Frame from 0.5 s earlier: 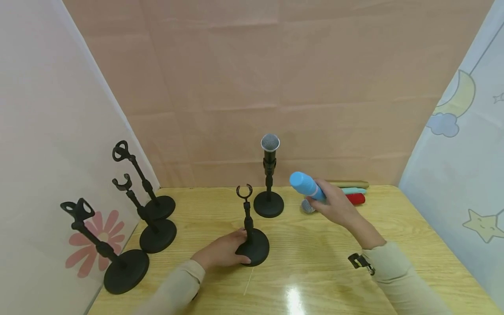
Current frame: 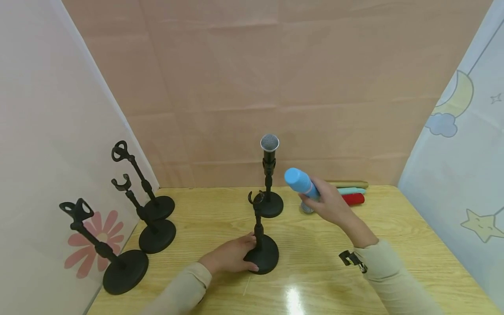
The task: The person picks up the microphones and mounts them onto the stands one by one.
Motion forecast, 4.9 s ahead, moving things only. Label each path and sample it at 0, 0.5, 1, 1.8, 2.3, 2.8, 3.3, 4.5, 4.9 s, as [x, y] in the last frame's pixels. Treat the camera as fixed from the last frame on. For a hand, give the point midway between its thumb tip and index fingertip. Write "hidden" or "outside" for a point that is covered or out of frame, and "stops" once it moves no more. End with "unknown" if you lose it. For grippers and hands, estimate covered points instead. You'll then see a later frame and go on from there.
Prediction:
bright blue microphone: [302, 183] [296, 179] [294, 174] [288, 186] [287, 193] [283, 203] stops
black microphone stand with C-shaped clip: [259, 231] [267, 235] [274, 238] [281, 239] stops
left hand: [262, 259] [270, 264] [276, 267] [281, 266] stops
right hand: [306, 190] [297, 187] [289, 187] [274, 193] [270, 194] [270, 197] [270, 201] [294, 207] [295, 236]

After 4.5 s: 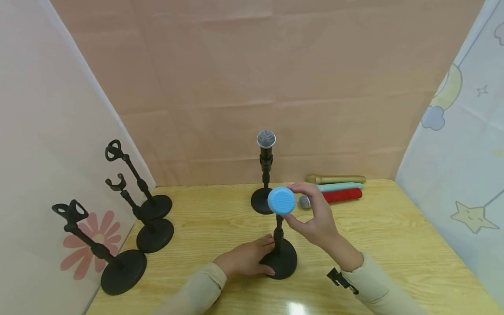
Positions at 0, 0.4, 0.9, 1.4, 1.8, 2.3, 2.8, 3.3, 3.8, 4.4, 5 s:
bright blue microphone: [281, 200] [282, 201] [282, 201] [282, 201] [282, 201] [282, 201] [282, 201] [282, 201] [281, 202] [281, 213] [281, 213]
left hand: [281, 261] [280, 260] [278, 256] [275, 241] [283, 237] [290, 240] [289, 241] [289, 239] [288, 239] [288, 238] [290, 234]
right hand: [292, 203] [293, 233] [287, 248] [284, 257] [283, 261] stops

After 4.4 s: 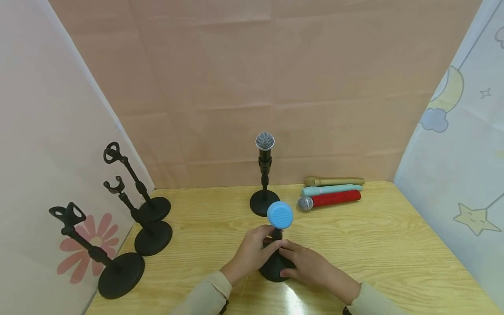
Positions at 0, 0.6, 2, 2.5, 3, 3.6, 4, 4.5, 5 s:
bright blue microphone: [280, 215] [280, 215] [265, 206] [248, 196] [237, 185] [227, 173] [224, 165] [222, 159] [221, 155]
black microphone stand with C-shaped clip: [277, 240] [277, 240] [267, 233] [253, 223] [245, 213] [237, 203] [233, 195] [231, 190] [231, 185]
left hand: [287, 240] [289, 236] [267, 258] [254, 248] [247, 238] [239, 226] [236, 218] [235, 211] [233, 207]
right hand: [283, 265] [283, 266] [277, 257] [264, 248] [255, 239] [246, 228] [242, 220] [240, 213] [239, 208]

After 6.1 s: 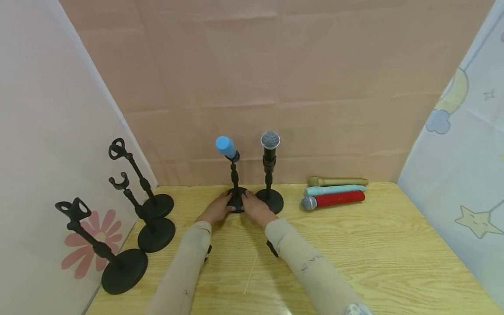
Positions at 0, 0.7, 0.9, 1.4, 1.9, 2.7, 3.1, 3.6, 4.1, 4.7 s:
red microphone with silver head: [333, 199] [333, 199] [333, 199] [333, 199] [333, 200] [334, 201] [334, 202] [338, 203] [327, 191] [326, 187]
black microphone stand with C-shaped clip: [140, 211] [140, 211] [140, 211] [140, 211] [140, 211] [140, 211] [145, 212] [158, 216] [176, 220] [193, 222]
left hand: [236, 201] [208, 223] [195, 230] [172, 236] [157, 238] [156, 236] [160, 237] [172, 239] [189, 243] [204, 248]
right hand: [245, 203] [272, 208] [290, 207] [319, 206] [336, 206] [339, 202] [338, 203] [337, 206] [334, 200] [329, 193]

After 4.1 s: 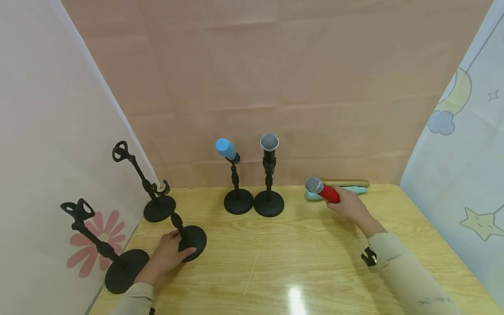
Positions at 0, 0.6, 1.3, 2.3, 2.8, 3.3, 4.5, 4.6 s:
red microphone with silver head: [327, 192] [326, 188] [320, 186] [306, 182] [299, 180] [292, 177] [284, 182] [282, 182]
black microphone stand with C-shaped clip: [177, 220] [193, 223] [210, 224] [242, 230] [255, 233] [262, 235] [271, 236] [271, 236]
left hand: [190, 244] [204, 248] [221, 250] [251, 254] [264, 258] [270, 260] [277, 260] [277, 260]
right hand: [335, 201] [329, 194] [319, 193] [302, 188] [292, 188] [283, 185] [268, 183] [267, 183]

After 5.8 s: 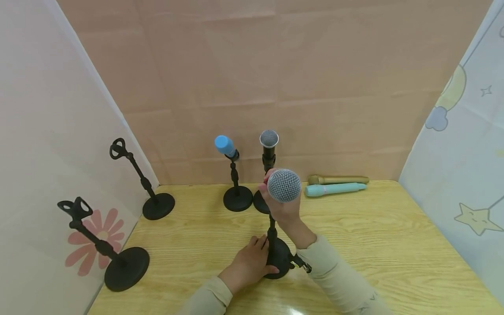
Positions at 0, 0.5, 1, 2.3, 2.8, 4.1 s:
red microphone with silver head: [282, 186] [279, 193] stops
left hand: [277, 260] [277, 261] [278, 261] [278, 260] [276, 259] [274, 237]
right hand: [266, 182] [267, 183] [267, 187] [263, 197] [286, 198] [278, 248]

